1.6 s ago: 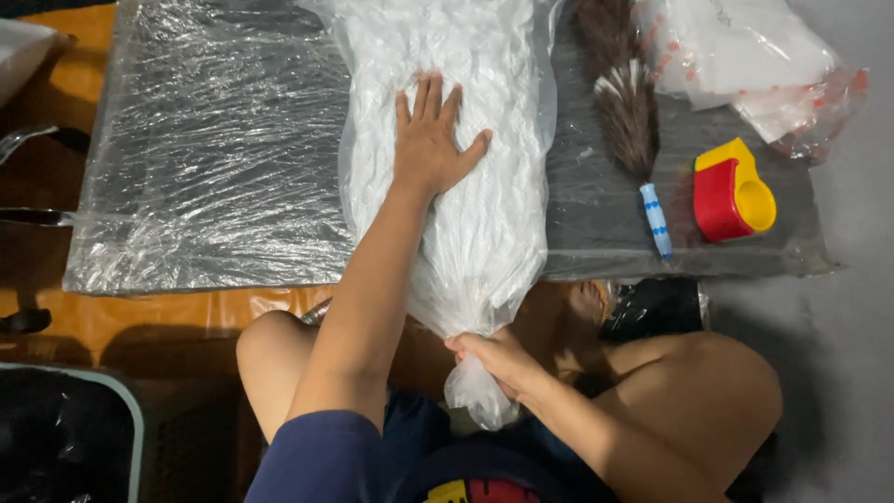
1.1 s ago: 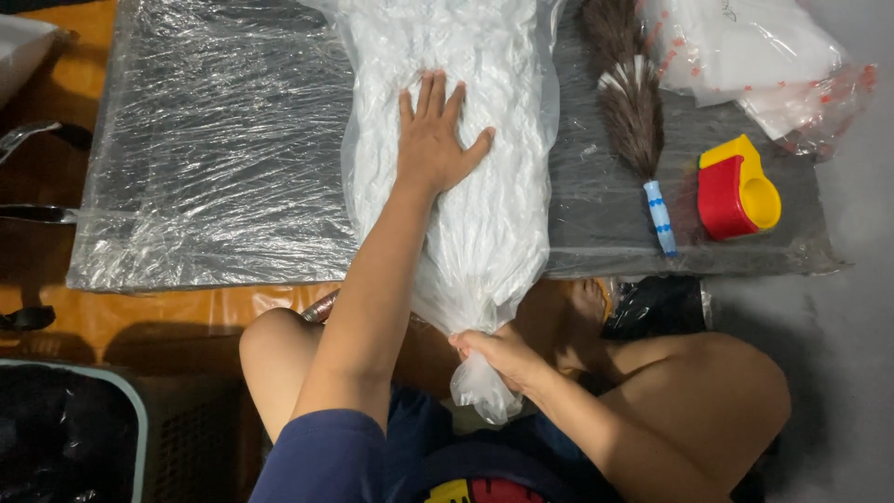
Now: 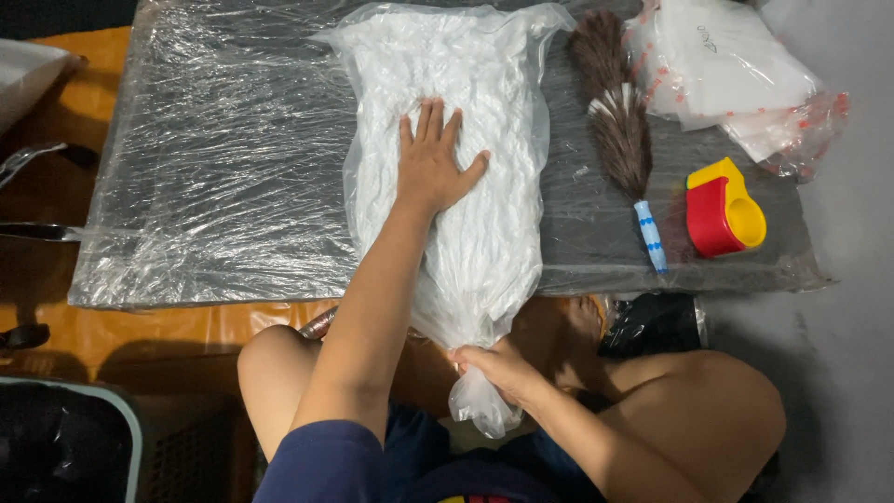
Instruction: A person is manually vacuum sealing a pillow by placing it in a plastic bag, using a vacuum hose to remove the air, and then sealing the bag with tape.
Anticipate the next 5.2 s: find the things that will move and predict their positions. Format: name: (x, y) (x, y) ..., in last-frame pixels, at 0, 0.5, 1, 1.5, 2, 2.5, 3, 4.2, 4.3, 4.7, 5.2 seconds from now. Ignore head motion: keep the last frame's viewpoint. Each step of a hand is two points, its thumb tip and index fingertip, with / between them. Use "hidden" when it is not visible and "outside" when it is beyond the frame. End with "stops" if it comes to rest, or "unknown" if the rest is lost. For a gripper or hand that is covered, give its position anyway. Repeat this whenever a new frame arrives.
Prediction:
white pillow in clear plastic bag: (446, 170) (444, 180) (441, 184) (433, 184) (439, 185) (443, 190) (444, 182) (448, 189) (449, 189) (450, 184) (449, 182)
silver vacuum hose with white nozzle: (324, 321) hidden hidden hidden hidden hidden hidden (335, 330) (337, 329) (339, 324) (342, 322)
left hand: (488, 154)/(457, 116) (497, 89)/(456, 50) (513, 81)/(469, 60) (534, 89)/(523, 59) (519, 61)/(503, 20) (403, 49)/(354, 62) (404, 71)/(344, 68) (501, 205)/(440, 156) stops
right hand: (454, 358)/(464, 362) (455, 363)/(451, 364) (446, 382)/(455, 348) (440, 374)/(458, 335) (447, 380)/(448, 363) (445, 376)/(444, 371) (447, 363)/(445, 356) (446, 360)/(454, 360) stops

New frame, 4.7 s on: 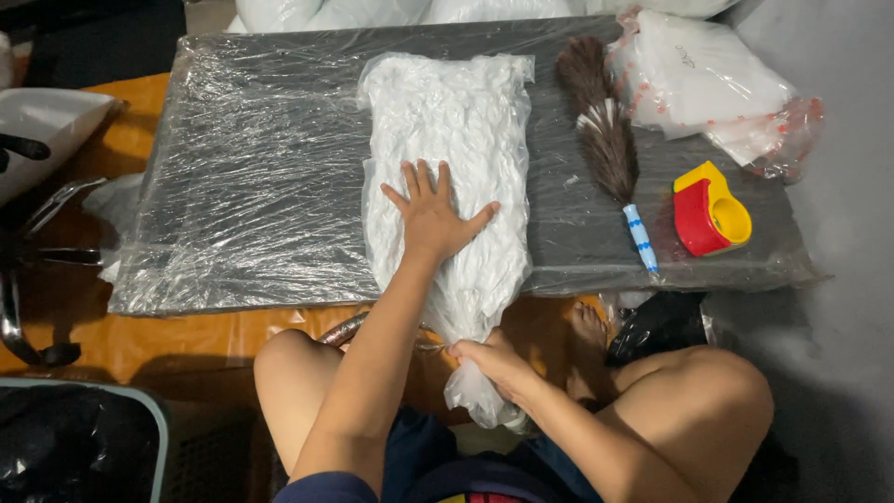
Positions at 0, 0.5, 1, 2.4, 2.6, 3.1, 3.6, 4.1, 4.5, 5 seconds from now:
silver vacuum hose with white nozzle: (349, 326) (352, 323) (355, 322) (356, 321) (356, 320) (356, 320) (355, 319) (355, 318) (357, 315) (366, 318)

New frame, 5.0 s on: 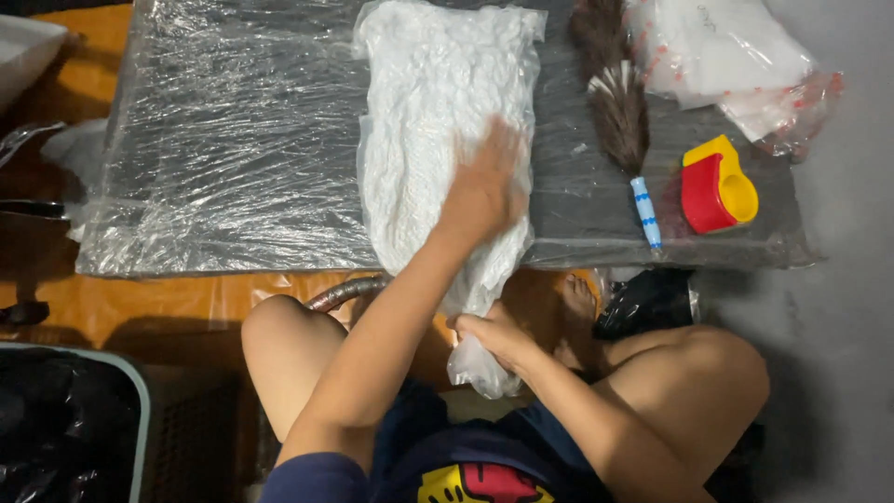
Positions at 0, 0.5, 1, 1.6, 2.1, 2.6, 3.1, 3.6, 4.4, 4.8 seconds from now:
silver vacuum hose with white nozzle: (362, 285) (366, 280) (396, 286) (385, 283) (328, 291) hidden hidden hidden (356, 297) (355, 295)
left hand: (516, 194)/(513, 145) (539, 230)/(527, 221) (418, 145)/(373, 151) (426, 116)/(374, 108) (544, 59)/(532, 21) (505, 57)/(510, 32) (535, 103)/(534, 87) (540, 232)/(513, 224) (410, 207)/(401, 216) (417, 245)/(385, 239)
right hand: (453, 331)/(454, 325) (459, 330)/(456, 321) (458, 325)/(461, 322) (450, 326)/(455, 322) (449, 340)/(444, 316) (445, 350)/(445, 319) (446, 343)/(445, 326) (448, 328)/(454, 331) (458, 298)/(466, 301) (463, 298)/(469, 297)

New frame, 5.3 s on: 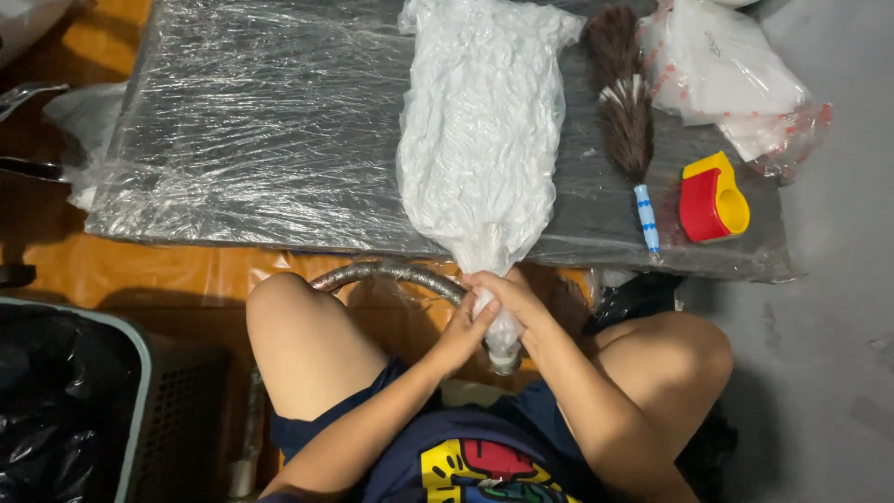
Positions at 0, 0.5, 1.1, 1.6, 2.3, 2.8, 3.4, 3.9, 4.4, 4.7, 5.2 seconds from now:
silver vacuum hose with white nozzle: (377, 270) (379, 265) (381, 266) (375, 280) (372, 283) (362, 281) (364, 282) (364, 280) (367, 274) stops
left hand: (504, 297)/(491, 289) (506, 294)/(486, 289) (487, 292)/(473, 281) (501, 333)/(478, 315) (511, 342)/(474, 302) (499, 330)/(478, 325) (499, 337)/(478, 332) (498, 339)/(479, 333) (504, 303)/(488, 312) (486, 303)/(473, 308) (482, 312)/(473, 309)
right hand: (465, 277)/(471, 278) (465, 268)/(472, 278) (461, 265)/(463, 270) (469, 253)/(473, 266) (469, 228)/(468, 240) (476, 220)/(472, 231) (475, 214)/(468, 229) (474, 211)/(468, 227) (477, 211)/(473, 229) (469, 219)/(469, 233) (464, 226)/(461, 234)

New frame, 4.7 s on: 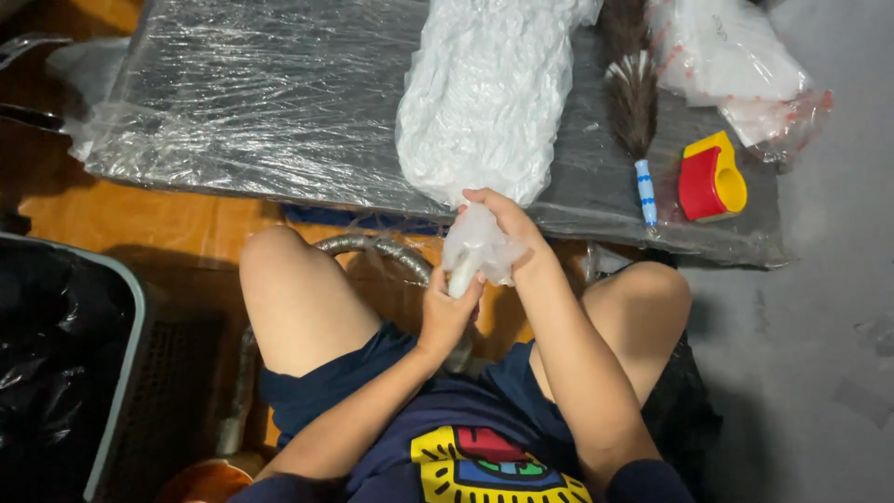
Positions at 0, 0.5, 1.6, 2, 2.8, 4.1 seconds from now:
white pillow in clear plastic bag: (487, 95) (486, 96) (486, 92) (486, 94) (488, 93) (509, 97)
left hand: (481, 277)/(467, 282) (476, 288)/(467, 285) (488, 301)/(473, 300) (486, 304)/(471, 303) (490, 322)/(475, 314) (450, 290)/(447, 297)
right hand: (469, 194)/(467, 209) (464, 201)/(460, 209) (482, 199)/(463, 205) (483, 207)/(460, 212) (479, 183)/(486, 213) (507, 223)/(533, 219)

